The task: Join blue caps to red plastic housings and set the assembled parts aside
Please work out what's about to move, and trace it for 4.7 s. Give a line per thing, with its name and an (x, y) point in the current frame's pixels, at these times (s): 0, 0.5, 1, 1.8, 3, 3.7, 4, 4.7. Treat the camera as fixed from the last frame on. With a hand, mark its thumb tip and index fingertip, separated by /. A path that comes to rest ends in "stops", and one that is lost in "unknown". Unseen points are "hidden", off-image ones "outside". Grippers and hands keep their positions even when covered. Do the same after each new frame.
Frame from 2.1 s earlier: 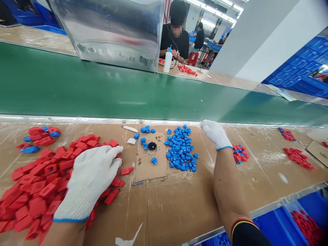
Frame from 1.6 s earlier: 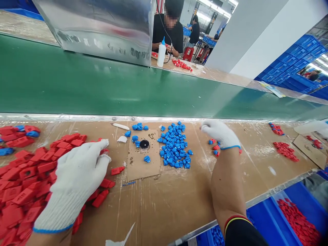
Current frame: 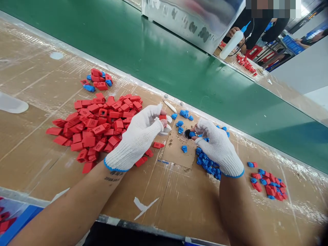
red plastic housing: (162, 118) (165, 118) (165, 117) (165, 116) (172, 137) (182, 148) (181, 148) (198, 157)
blue plastic cap: (192, 135) (193, 133) (196, 131) (199, 131) (216, 140) (196, 149) (191, 149) (208, 153)
left hand: (171, 124)/(165, 115) (170, 121)/(167, 118) (168, 121)/(167, 115) (169, 122)/(168, 115) (187, 143)/(178, 136) (190, 149)/(185, 151) (191, 149)/(183, 148) (194, 147)/(197, 164)
right hand: (199, 138)/(195, 134) (200, 136)/(200, 135) (201, 133)/(202, 131) (204, 134)/(205, 130) (219, 143)/(247, 141) (200, 154)/(225, 151) (196, 153)/(215, 154) (234, 167)/(214, 156)

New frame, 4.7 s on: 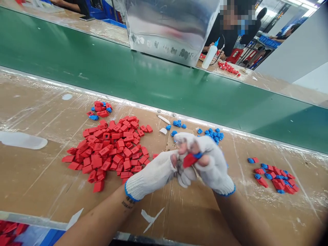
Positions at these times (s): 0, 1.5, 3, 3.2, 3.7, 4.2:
red plastic housing: (189, 161) (253, 183) stops
blue plastic cap: (198, 155) (246, 178) stops
red plastic housing: hidden (153, 136) (164, 140) (163, 139) (165, 139) (175, 146)
blue plastic cap: hidden hidden (182, 139) (187, 138) (188, 138) (196, 141)
left hand: (179, 152)/(189, 167) (153, 140)/(152, 140) (166, 143)/(164, 145) (167, 143)/(164, 145) (168, 141)/(165, 145) (177, 152)/(175, 141)

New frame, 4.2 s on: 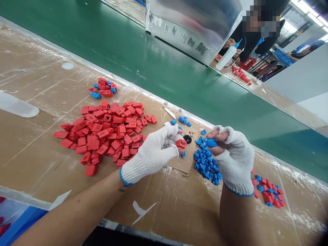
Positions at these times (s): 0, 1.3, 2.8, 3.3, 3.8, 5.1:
red plastic housing: (181, 143) (185, 155) hidden hidden hidden (244, 163)
blue plastic cap: (211, 143) (191, 155) (240, 163) stops
red plastic housing: hidden hidden hidden (154, 125) hidden (163, 125)
blue plastic cap: hidden hidden hidden (223, 139) (242, 141) (188, 138)
left hand: (182, 150)/(182, 138) (185, 161)/(184, 162) (149, 148)/(151, 155) (154, 128)/(155, 123) unknown
right hand: (209, 146)/(216, 141) (194, 157)/(191, 168) (248, 159)/(248, 158) (228, 143)/(221, 135) (237, 144)/(235, 139) (192, 142)/(191, 140)

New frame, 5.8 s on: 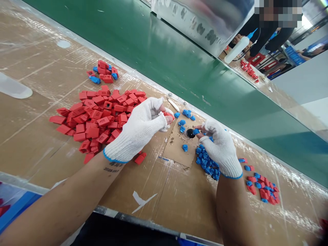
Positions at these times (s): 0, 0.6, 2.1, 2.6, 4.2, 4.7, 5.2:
red plastic housing: (167, 115) (168, 115) (192, 151) (188, 150) hidden hidden hidden
blue plastic cap: (196, 131) (195, 132) (206, 149) (197, 150) hidden hidden hidden
blue plastic cap: hidden hidden hidden hidden hidden (227, 137) (234, 134)
left hand: (172, 118)/(164, 113) (172, 117)/(165, 113) (198, 158)/(190, 147) (196, 156)/(183, 152) (144, 119)/(143, 118) (162, 121)/(163, 117) (170, 119)/(166, 114)
right hand: (199, 134)/(201, 133) (199, 135)/(200, 133) (204, 149)/(213, 159) (201, 153)/(201, 164) (278, 165)/(280, 169) (225, 139)/(229, 143) (234, 138)/(235, 136)

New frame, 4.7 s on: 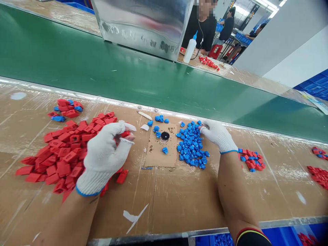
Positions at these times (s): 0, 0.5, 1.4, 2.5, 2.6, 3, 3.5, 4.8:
red plastic housing: (125, 134) (122, 132) (129, 131) (133, 131) (133, 131) (134, 131) (141, 138) hidden
blue plastic cap: (201, 127) (198, 124) (163, 135) (168, 134) (167, 134) (166, 135) (177, 128) hidden
left hand: (129, 135)/(130, 131) (133, 132)/(127, 129) (133, 128)/(130, 129) (140, 133)/(131, 129) (140, 132)/(130, 129) (141, 132)/(134, 130) (146, 139)/(137, 137) unknown
right hand: (200, 129)/(204, 131) (199, 127)/(199, 125) (168, 137)/(167, 135) (174, 136)/(172, 134) (172, 136)/(171, 134) (174, 137)/(171, 134) (178, 131)/(185, 126) unknown

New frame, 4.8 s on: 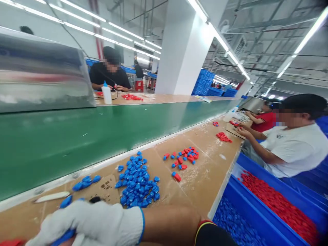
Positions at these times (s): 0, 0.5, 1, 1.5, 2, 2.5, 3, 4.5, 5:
blue plastic cap: hidden hidden hidden hidden (148, 167) (144, 164) (69, 229) (93, 204) (95, 198)

